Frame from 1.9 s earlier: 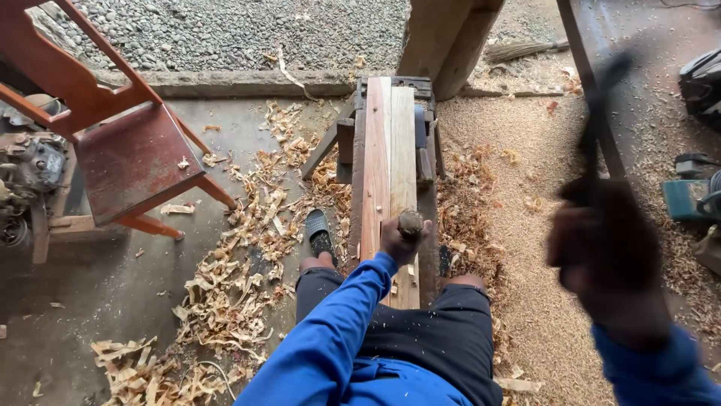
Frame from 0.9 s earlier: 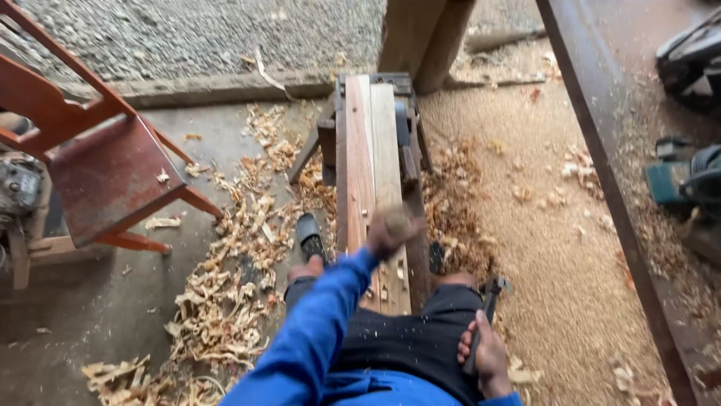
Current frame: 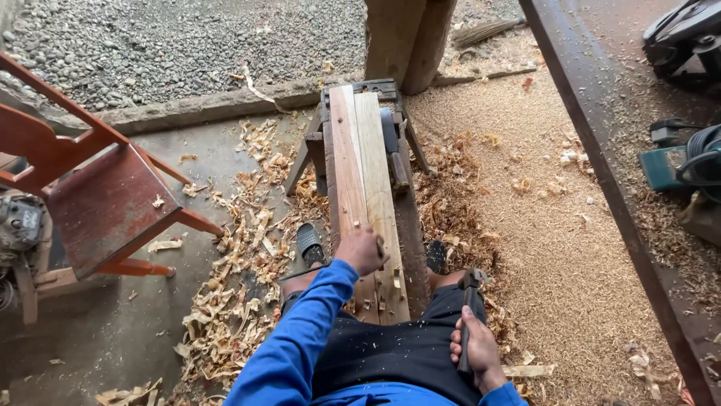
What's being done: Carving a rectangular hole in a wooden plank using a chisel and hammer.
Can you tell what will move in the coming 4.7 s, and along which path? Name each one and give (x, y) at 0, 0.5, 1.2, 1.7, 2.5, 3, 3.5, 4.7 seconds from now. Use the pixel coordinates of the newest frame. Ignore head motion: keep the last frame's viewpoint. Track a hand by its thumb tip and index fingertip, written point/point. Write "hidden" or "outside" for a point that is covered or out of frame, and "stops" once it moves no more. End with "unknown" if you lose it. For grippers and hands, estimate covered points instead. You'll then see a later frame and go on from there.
wooden-handled chisel: (338, 264) (338, 272) (337, 228) (366, 242) (388, 221) (389, 227) (392, 239) (366, 190)
claw hammer: (469, 314) (470, 311) (470, 310) (469, 313) (565, 168) (448, 199) (436, 246) (461, 296)
left hand: (390, 249)/(382, 242) (378, 267)/(376, 254) (368, 215)/(355, 212) (393, 235)/(382, 235) (413, 222)/(398, 230) (416, 233)/(401, 237) (415, 239)/(408, 229) (391, 179)/(381, 191)
right hand: (469, 307)/(460, 325) (471, 303)/(461, 320) (471, 300)/(460, 319) (470, 302)/(460, 321) (553, 223)/(522, 219) (464, 242)/(466, 235) (431, 272)/(442, 266) (454, 308)/(453, 323)

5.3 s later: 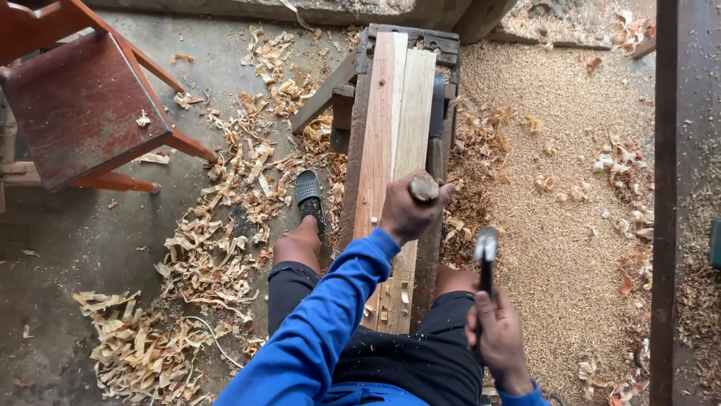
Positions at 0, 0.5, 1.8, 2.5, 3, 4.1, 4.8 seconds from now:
wooden-handled chisel: (420, 192) (416, 170) (420, 178) (412, 188) (443, 361) (413, 272) (405, 253)
claw hammer: (486, 280) hidden (453, 178) (469, 219) (484, 328) (477, 326) outside
left hand: (451, 187)/(435, 196) (437, 170)/(428, 174) (435, 180)/(427, 184) (431, 188)/(424, 189) (458, 356)/(455, 345) (442, 266)/(423, 271) (432, 248)/(419, 254)

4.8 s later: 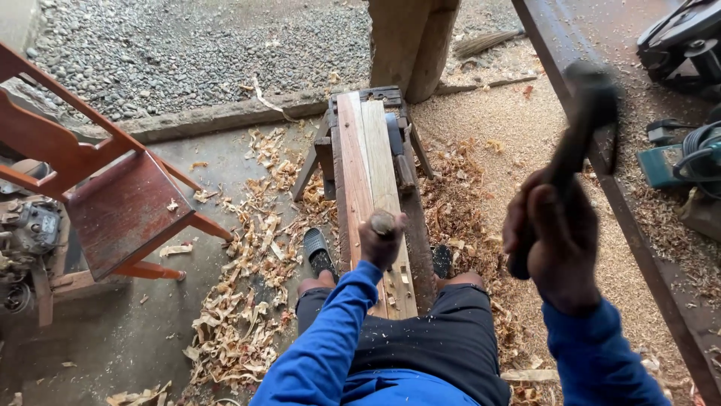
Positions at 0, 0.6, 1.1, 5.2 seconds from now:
wooden-handled chisel: (383, 227) (394, 229) (385, 217) (372, 253)
claw hammer: (569, 158) (612, 149) (474, 258) hidden
left hand: (402, 216)/(394, 226) (415, 224)/(404, 230) (410, 199)/(397, 210) (404, 246)/(406, 238)
right hand: (538, 195)/(518, 194) (547, 225)/(532, 212) (470, 273)/(467, 282) unknown

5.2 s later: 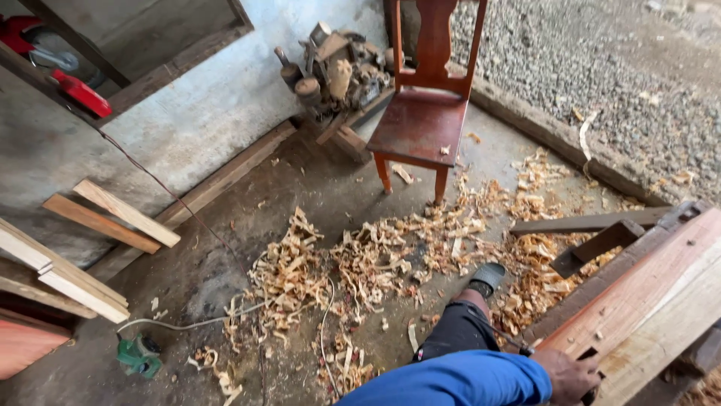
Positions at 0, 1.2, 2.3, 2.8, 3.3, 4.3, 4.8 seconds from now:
wooden-handled chisel: (539, 356) (634, 350) (620, 346) outside (542, 366) (632, 373) outside
left hand: (582, 393)/(589, 389) (699, 356)/(667, 353) (662, 348)/(643, 350) outside (563, 402)/(567, 399) (662, 405)/(652, 385) outside

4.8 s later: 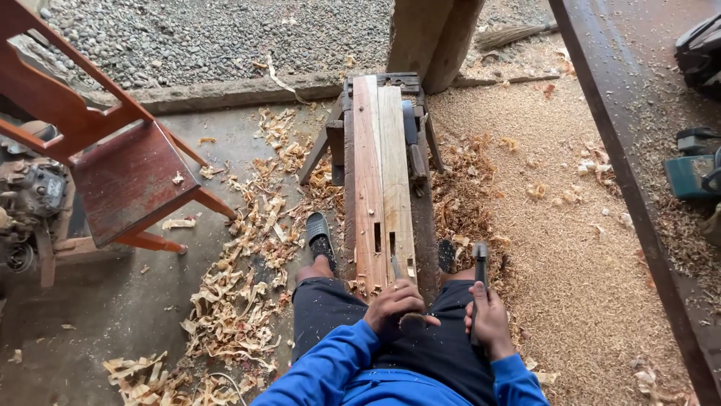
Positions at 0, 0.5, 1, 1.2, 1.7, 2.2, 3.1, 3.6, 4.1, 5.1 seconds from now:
wooden-handled chisel: (403, 297) (408, 294) (407, 285) (405, 271) (410, 282) (404, 307) (408, 291) (405, 291) (403, 283) (407, 301)
claw hammer: (480, 282) (495, 309) (495, 295) (499, 297) (464, 313) (462, 337) hidden hidden hidden (458, 369)
left hand: (432, 325)/(423, 308) (439, 317)/(428, 303) (431, 318)/(434, 308) (430, 304)/(428, 290) (446, 286)/(426, 274) (431, 331)/(425, 325) (424, 318)/(426, 308) (428, 308)/(421, 305) (426, 301)/(419, 300) (420, 329)/(426, 323)
right hand: (477, 285)/(470, 291) (484, 334)/(487, 314) (476, 319)/(477, 301) (481, 324)/(479, 309) (460, 343)/(458, 329) (453, 360)/(462, 344) (463, 359)/(460, 350) (455, 380)/(463, 371) (460, 387)/(464, 388) (453, 387)/(459, 369)

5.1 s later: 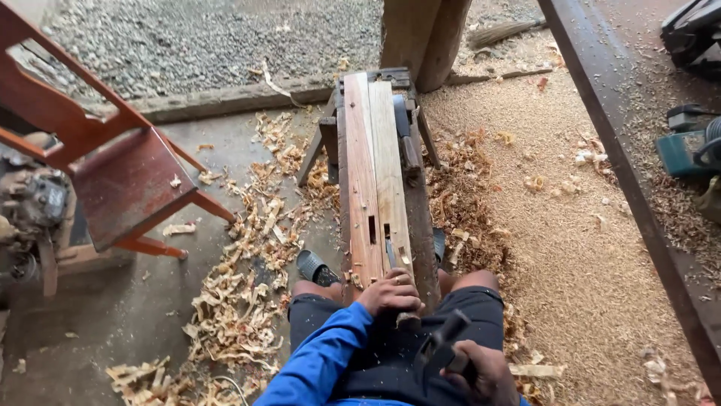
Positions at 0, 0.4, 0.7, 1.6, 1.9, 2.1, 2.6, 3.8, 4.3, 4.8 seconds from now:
wooden-handled chisel: (399, 286) (393, 269) (392, 262) (392, 263) (389, 238) (392, 190) (393, 264) (402, 226) (379, 184) (381, 194)
claw hammer: (451, 353) (426, 321) (428, 310) (432, 307) (464, 315) (461, 318) hidden (473, 305) (459, 293) (463, 293)
left hand: (412, 314)/(418, 308) (411, 288)/(411, 282) (408, 286)/(407, 280) (406, 288)/(406, 277) (405, 212)/(397, 221) (413, 180)/(402, 191) (414, 276)/(407, 274) (425, 202)/(413, 212) (406, 172)/(392, 179) (408, 187)/(394, 194)
right hand: (446, 372)/(452, 354) (453, 334)/(443, 321) (442, 325)/(442, 314) (430, 320)/(445, 314) (452, 320)/(464, 317) (447, 322)/(461, 318) (436, 360)/(440, 346) (465, 314)/(477, 312) (452, 298)/(468, 306) (454, 295)/(470, 308)

